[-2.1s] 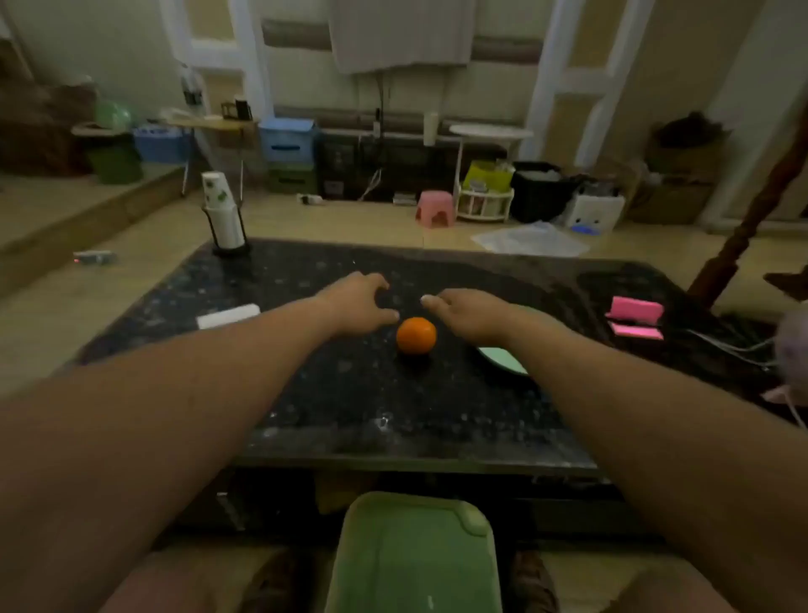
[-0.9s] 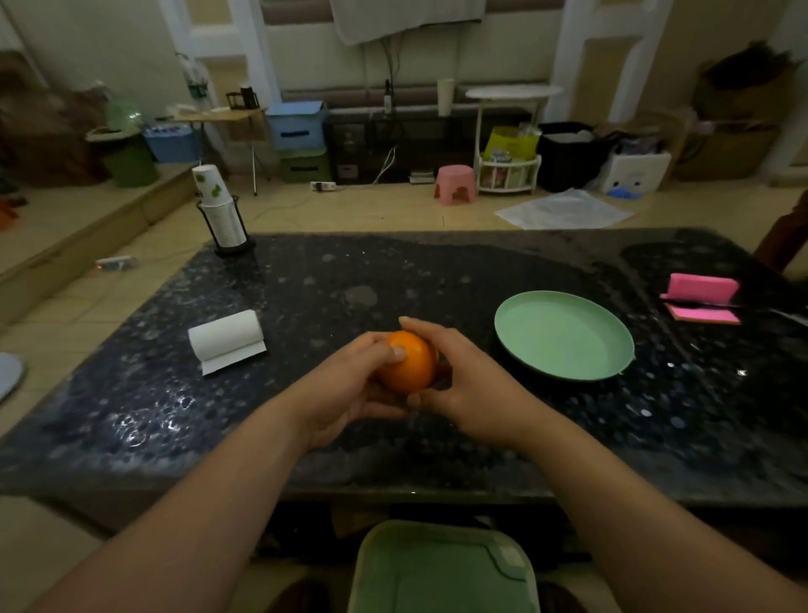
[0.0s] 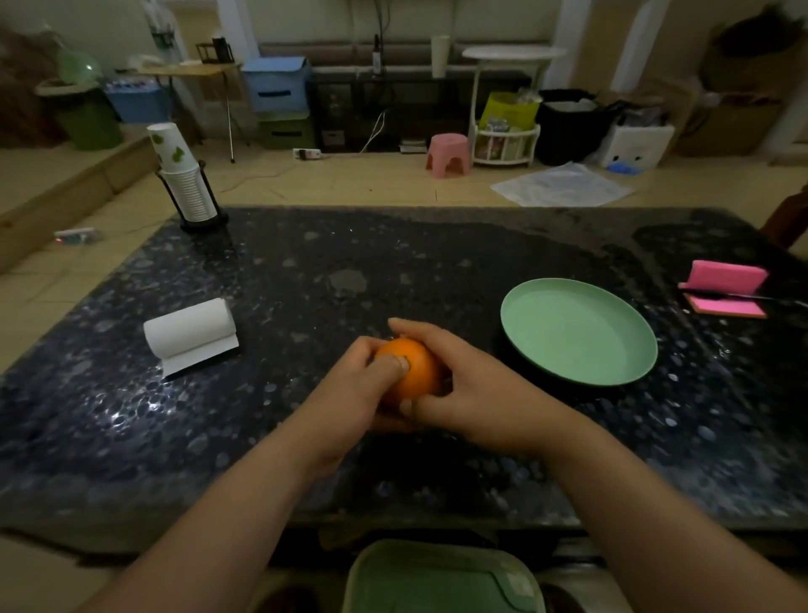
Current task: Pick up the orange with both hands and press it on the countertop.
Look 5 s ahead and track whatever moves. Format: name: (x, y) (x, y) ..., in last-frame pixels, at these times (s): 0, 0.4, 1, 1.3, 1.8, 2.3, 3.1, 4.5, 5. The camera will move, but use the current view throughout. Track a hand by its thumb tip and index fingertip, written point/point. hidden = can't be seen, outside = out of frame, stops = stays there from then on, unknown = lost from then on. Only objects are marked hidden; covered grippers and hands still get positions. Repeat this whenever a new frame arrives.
orange: (409, 372) (406, 384) (416, 376) (431, 360) (443, 366) (443, 390) (445, 403) (437, 411) (439, 411)
left hand: (400, 359)/(408, 353) (400, 363)/(416, 363) (414, 361)/(428, 356) (422, 353)/(435, 341) (433, 367)/(431, 368) (428, 382)/(420, 391) (443, 407)/(436, 396) (421, 415)/(411, 418) (424, 415)/(416, 416)
right hand: (399, 406)/(391, 320) (394, 343)/(389, 347) (423, 336)/(407, 340) (433, 315)/(419, 330) (443, 314)/(433, 343) (426, 333)/(427, 391) (422, 354)/(423, 380) (435, 384)/(437, 388) (432, 402)/(437, 387)

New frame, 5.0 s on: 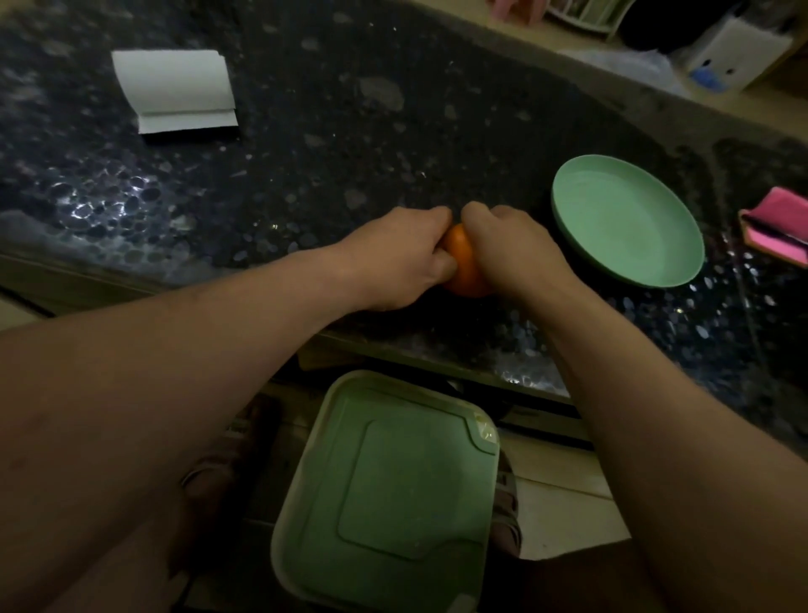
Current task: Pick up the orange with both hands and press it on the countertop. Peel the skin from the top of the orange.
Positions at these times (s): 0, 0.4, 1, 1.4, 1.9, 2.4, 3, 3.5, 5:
orange: (465, 260) (457, 254) (473, 226) (475, 220) (480, 212) (503, 217) (479, 211) (440, 188) (429, 192)
tiny orange peel scrap: hidden hidden hidden hidden (439, 173) (437, 246) stops
left hand: (452, 257)/(445, 254) (441, 248)/(434, 248) (459, 185)/(454, 214) (454, 199)/(448, 207) (432, 173)/(440, 189) (431, 176)/(433, 221) (480, 188)/(468, 164) (444, 240)/(454, 133) (458, 127)/(440, 166)
right hand: (459, 250)/(470, 234) (465, 221)/(470, 240) (499, 182)/(469, 214) (517, 169)/(497, 199) (514, 179)/(489, 204) (538, 188)/(514, 210) (510, 186)/(482, 205) (463, 164)/(457, 172) (463, 192)/(447, 172)

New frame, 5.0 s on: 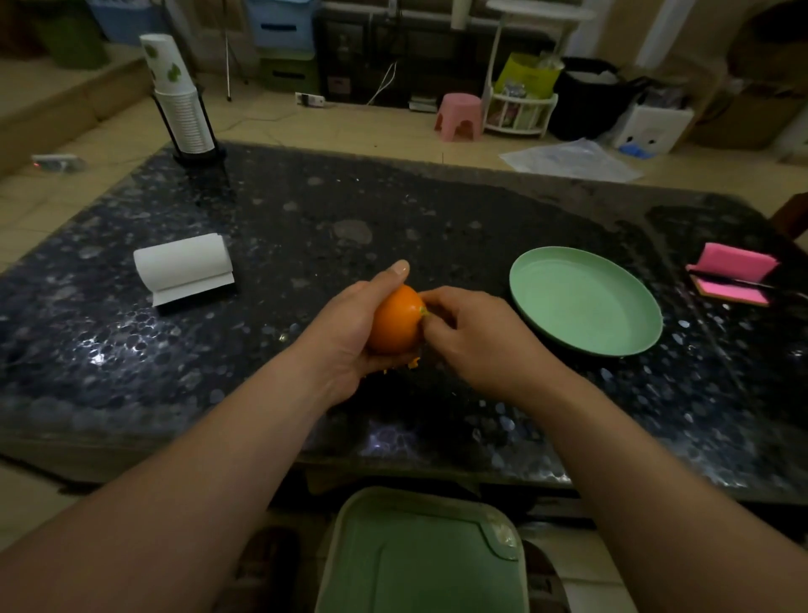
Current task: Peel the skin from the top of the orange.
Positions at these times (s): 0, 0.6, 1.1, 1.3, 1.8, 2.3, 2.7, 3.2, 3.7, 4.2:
orange: (396, 319) (403, 326) (400, 327) (393, 322) (394, 329) (394, 326) (376, 310) (383, 307) (391, 302) (405, 305)
small orange peel strip: hidden hidden hidden hidden hidden hidden (432, 290) (426, 352) stops
left hand: (408, 268)/(404, 293) (416, 276)/(410, 294) (413, 277)/(406, 296) (408, 275)/(400, 296) (414, 280)/(403, 301) (411, 278)/(405, 300) (376, 260)/(410, 302) (372, 272)/(399, 292) (390, 259)/(387, 267) (413, 264)/(414, 274)
right hand: (424, 315)/(409, 300) (421, 322)/(414, 302) (422, 321)/(411, 308) (421, 317)/(408, 308) (425, 322)/(420, 325) (429, 318)/(433, 332) (433, 296)/(424, 305) (427, 316)/(423, 329) (418, 304)/(414, 308) (429, 305)/(432, 306)

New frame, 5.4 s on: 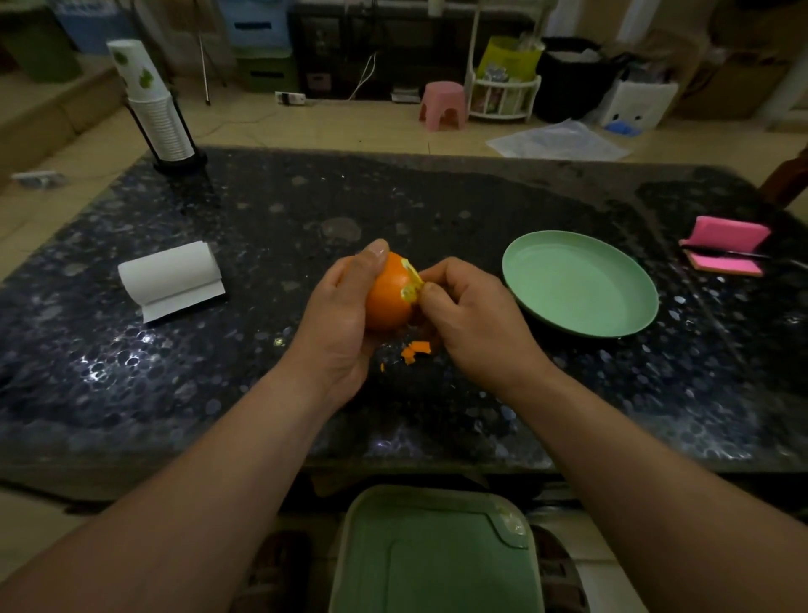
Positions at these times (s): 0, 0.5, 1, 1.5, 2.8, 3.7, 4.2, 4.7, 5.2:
orange: (389, 293) (392, 300) (381, 294) (394, 307) (394, 327) (398, 328) (398, 329) (378, 318) (363, 306)
orange peel piece with pale pith: hidden hidden hidden hidden hidden hidden hidden (428, 295) (427, 323)
left hand: (383, 246)/(389, 260) (406, 260)/(398, 268) (378, 246)/(383, 263) (419, 251)/(404, 268) (409, 271)/(407, 296) (418, 279)/(411, 301) (417, 278)/(417, 289) (382, 268)/(416, 285) (354, 252)/(398, 285)
right hand: (422, 286)/(414, 293) (422, 314)/(425, 330) (414, 297)/(413, 323) (420, 318)/(428, 338) (420, 316)/(426, 316) (423, 313)/(423, 313) (430, 314)/(427, 312) (426, 302)/(412, 301) (437, 314)/(425, 313)

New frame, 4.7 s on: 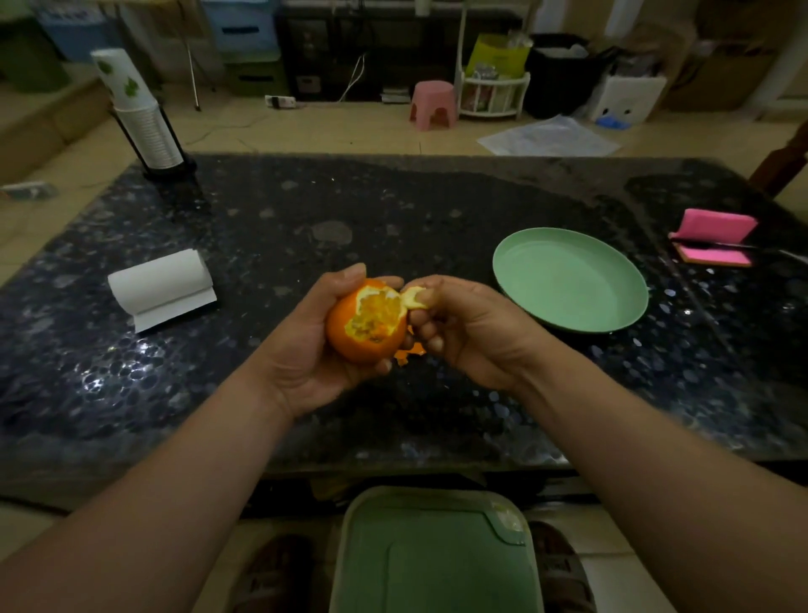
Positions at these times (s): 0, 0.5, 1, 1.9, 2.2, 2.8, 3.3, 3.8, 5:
orange: (367, 321) (352, 310) (369, 297) (368, 295) (375, 292) (369, 289) (371, 284) (381, 293) (397, 311)
orange peel piece with pale pith: (415, 297) (418, 324) (415, 328) (406, 338) stops
left hand: (368, 272)/(405, 287) (340, 256)/(387, 287) (362, 257)/(367, 249) (382, 266)/(368, 239) (392, 266)/(372, 231) (384, 261)/(362, 229) (352, 235)/(384, 253) (357, 250)/(385, 258) (386, 268)/(398, 274)
right hand: (415, 304)/(399, 304) (428, 315)/(416, 314) (394, 308)/(395, 326) (391, 310)/(398, 315) (397, 306)/(407, 314) (403, 305)/(395, 306) (403, 287)/(402, 257) (411, 288)/(409, 279) (417, 318)/(435, 333)

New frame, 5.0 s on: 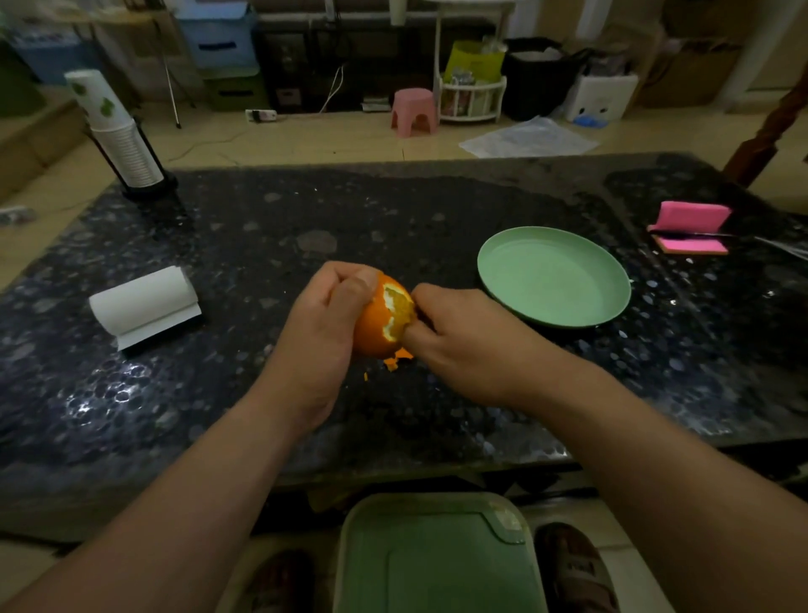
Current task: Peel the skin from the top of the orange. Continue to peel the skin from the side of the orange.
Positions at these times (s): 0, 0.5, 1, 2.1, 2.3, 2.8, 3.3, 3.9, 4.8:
orange: (381, 316) (373, 314) (368, 318) (381, 319) (379, 319) (369, 335) (356, 341) (334, 346) (379, 348)
left hand: (368, 274)/(381, 279) (355, 268)/(374, 279) (350, 265)/(365, 278) (369, 263)/(384, 286) (362, 260)/(376, 284) (372, 272)/(378, 295) (370, 286)/(381, 310) (338, 294)/(359, 329) (381, 297)/(394, 312)
right hand: (402, 322)/(421, 336) (404, 319)/(413, 336) (396, 316)/(416, 341) (406, 329)/(415, 349) (413, 327)/(416, 350) (395, 330)/(416, 349) (404, 336)/(413, 359) (403, 332)/(385, 323) (406, 343)/(406, 352)

